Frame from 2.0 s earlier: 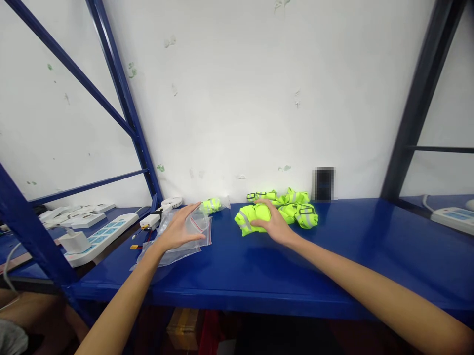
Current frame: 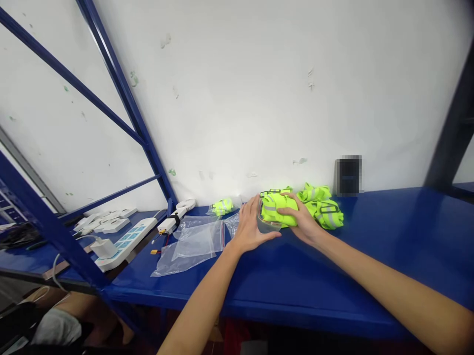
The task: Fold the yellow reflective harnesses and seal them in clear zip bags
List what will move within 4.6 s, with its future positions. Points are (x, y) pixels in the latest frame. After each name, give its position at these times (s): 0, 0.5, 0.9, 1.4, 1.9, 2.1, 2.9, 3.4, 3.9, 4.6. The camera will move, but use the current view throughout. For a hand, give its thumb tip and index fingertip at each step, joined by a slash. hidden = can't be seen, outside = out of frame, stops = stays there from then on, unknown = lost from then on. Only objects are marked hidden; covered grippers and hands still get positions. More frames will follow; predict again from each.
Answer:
yellow reflective harness: (278, 209) (277, 211) (275, 215) (273, 221) (270, 216) (273, 220) (268, 224) (266, 230) (266, 231) (266, 227)
clear zip bag: (244, 224) (242, 223) (244, 225) (246, 232) (244, 232) (247, 238) (246, 239) (243, 241) (247, 243) (250, 240)
left hand: (279, 237)/(258, 196) (276, 231)/(260, 203) (276, 233)/(259, 205) (276, 239)/(260, 209) (275, 231)/(263, 212) (276, 235)/(264, 214) (269, 238)/(261, 201) (264, 238)/(258, 228) (269, 241)/(267, 223) (279, 244)/(269, 219)
right hand: (277, 211)/(281, 196) (279, 214)/(279, 198) (279, 218)/(276, 202) (281, 228)/(270, 213) (279, 225)/(268, 210) (278, 228)/(268, 214) (274, 231)/(262, 221) (273, 239)/(259, 224) (270, 241)/(260, 221) (268, 228)/(263, 209)

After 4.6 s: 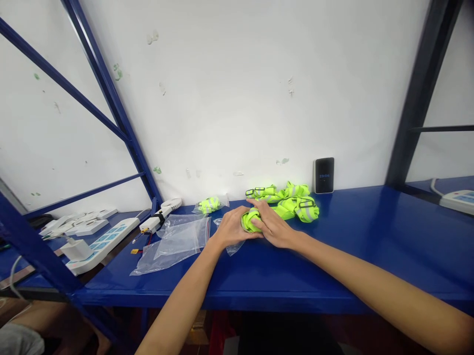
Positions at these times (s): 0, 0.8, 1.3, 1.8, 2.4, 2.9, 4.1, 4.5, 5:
yellow reflective harness: (250, 221) (243, 220) (239, 233) stops
clear zip bag: (236, 234) (237, 228) (242, 233) stops
left hand: (262, 236)/(253, 213) (258, 227)/(251, 213) (267, 215)/(257, 213) (260, 199)/(249, 199) (256, 206)/(251, 216) (253, 207)/(257, 202) (252, 202)/(252, 207) (255, 204)/(255, 209) (256, 207)/(257, 210)
right hand: (252, 220)/(247, 203) (254, 219)/(245, 208) (251, 230)/(254, 224) (255, 234)/(256, 234) (259, 225)/(254, 228) (256, 213)/(257, 214) (256, 219)/(260, 223) stops

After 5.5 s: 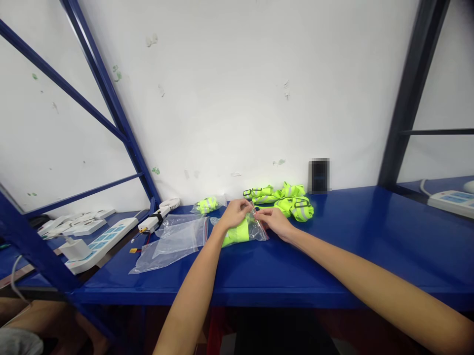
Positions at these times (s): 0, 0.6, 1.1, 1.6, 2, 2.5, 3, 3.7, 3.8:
yellow reflective harness: (236, 232) (236, 231) (236, 232) (236, 231) (235, 230) (235, 230) (240, 230) (235, 220) (222, 204)
clear zip bag: (241, 230) (241, 229) (240, 229) (241, 228) (239, 227) (238, 226) (240, 227) (236, 217) (223, 199)
left hand: (252, 206)/(252, 211) (252, 206)/(252, 212) (252, 206)/(253, 211) (252, 206)/(252, 211) (249, 204)/(250, 209) (245, 202)/(247, 206) (248, 199)/(249, 204) (242, 183)/(243, 191) (226, 168)/(227, 164)
right hand: (253, 215)/(255, 219) (253, 215)/(254, 220) (254, 215)/(255, 220) (253, 216)/(255, 220) (253, 222)/(259, 228) (252, 222)/(259, 228) (254, 207)/(256, 216) (243, 194)/(249, 207) (234, 178)/(236, 191)

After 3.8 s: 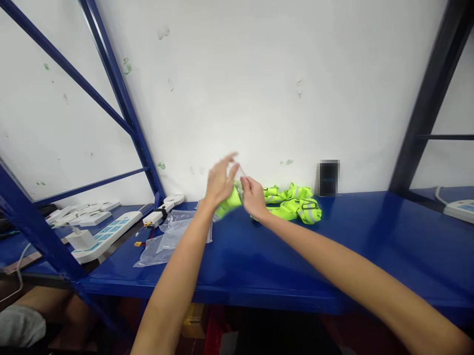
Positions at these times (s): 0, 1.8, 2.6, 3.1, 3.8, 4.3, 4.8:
yellow reflective harness: (228, 202) (210, 193) stops
clear zip bag: (230, 197) (214, 193) stops
yellow reflective harness: (302, 210) (293, 211) (263, 218) (274, 240) (266, 232) (270, 244) (280, 256)
left hand: (235, 165)/(235, 161) (257, 220)/(257, 219) (255, 210)/(257, 203) (246, 200)/(257, 216) (265, 220)/(259, 195) (260, 206)/(263, 209) (267, 216)/(270, 217)
right hand: (242, 176)/(243, 189) (310, 225)/(293, 203) (281, 202)/(276, 210) (272, 225)/(266, 196) (280, 198)/(287, 213) (279, 213)/(277, 185) (283, 196)/(279, 199)

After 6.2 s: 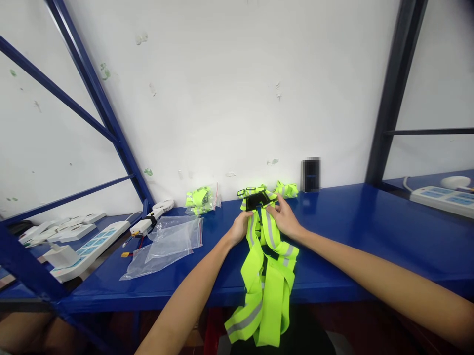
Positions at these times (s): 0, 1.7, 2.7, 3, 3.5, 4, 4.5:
yellow reflective harness: (265, 254) (251, 243) (247, 238) (247, 237) (243, 230) (242, 234) (243, 229)
left hand: (253, 208)/(261, 208) (248, 209)/(243, 200) (248, 211)/(238, 195) (251, 208)/(236, 197) (251, 211)/(257, 212) (247, 204)/(254, 208) (253, 214)/(248, 202)
right hand: (265, 208)/(264, 194) (252, 205)/(250, 195) (256, 207)/(252, 190) (254, 209)/(253, 191) (257, 198)/(255, 186) (260, 208)/(249, 208) (252, 213)/(248, 198)

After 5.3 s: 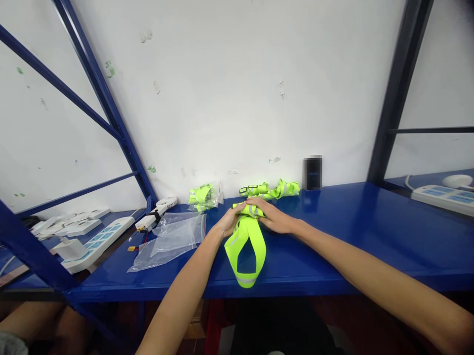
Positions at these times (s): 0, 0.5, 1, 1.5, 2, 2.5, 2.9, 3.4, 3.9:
yellow reflective harness: (247, 227) (254, 215) (256, 209) (255, 209) (252, 206) (254, 202) (248, 213) (252, 214) (256, 202)
left hand: (250, 206)/(254, 205) (253, 217)/(248, 194) (256, 211)/(255, 203) (255, 220)/(258, 214) (254, 214)/(252, 207) (258, 222)/(258, 216) (254, 214)/(252, 219) (250, 205)/(254, 218) (252, 205)/(260, 208)
right hand: (260, 220)/(245, 202) (256, 207)/(254, 194) (257, 200)/(266, 190) (258, 198)/(265, 186) (256, 204)/(259, 193) (261, 195)/(268, 185) (263, 212)/(250, 211) (256, 209)/(254, 198) (256, 210)/(260, 191)

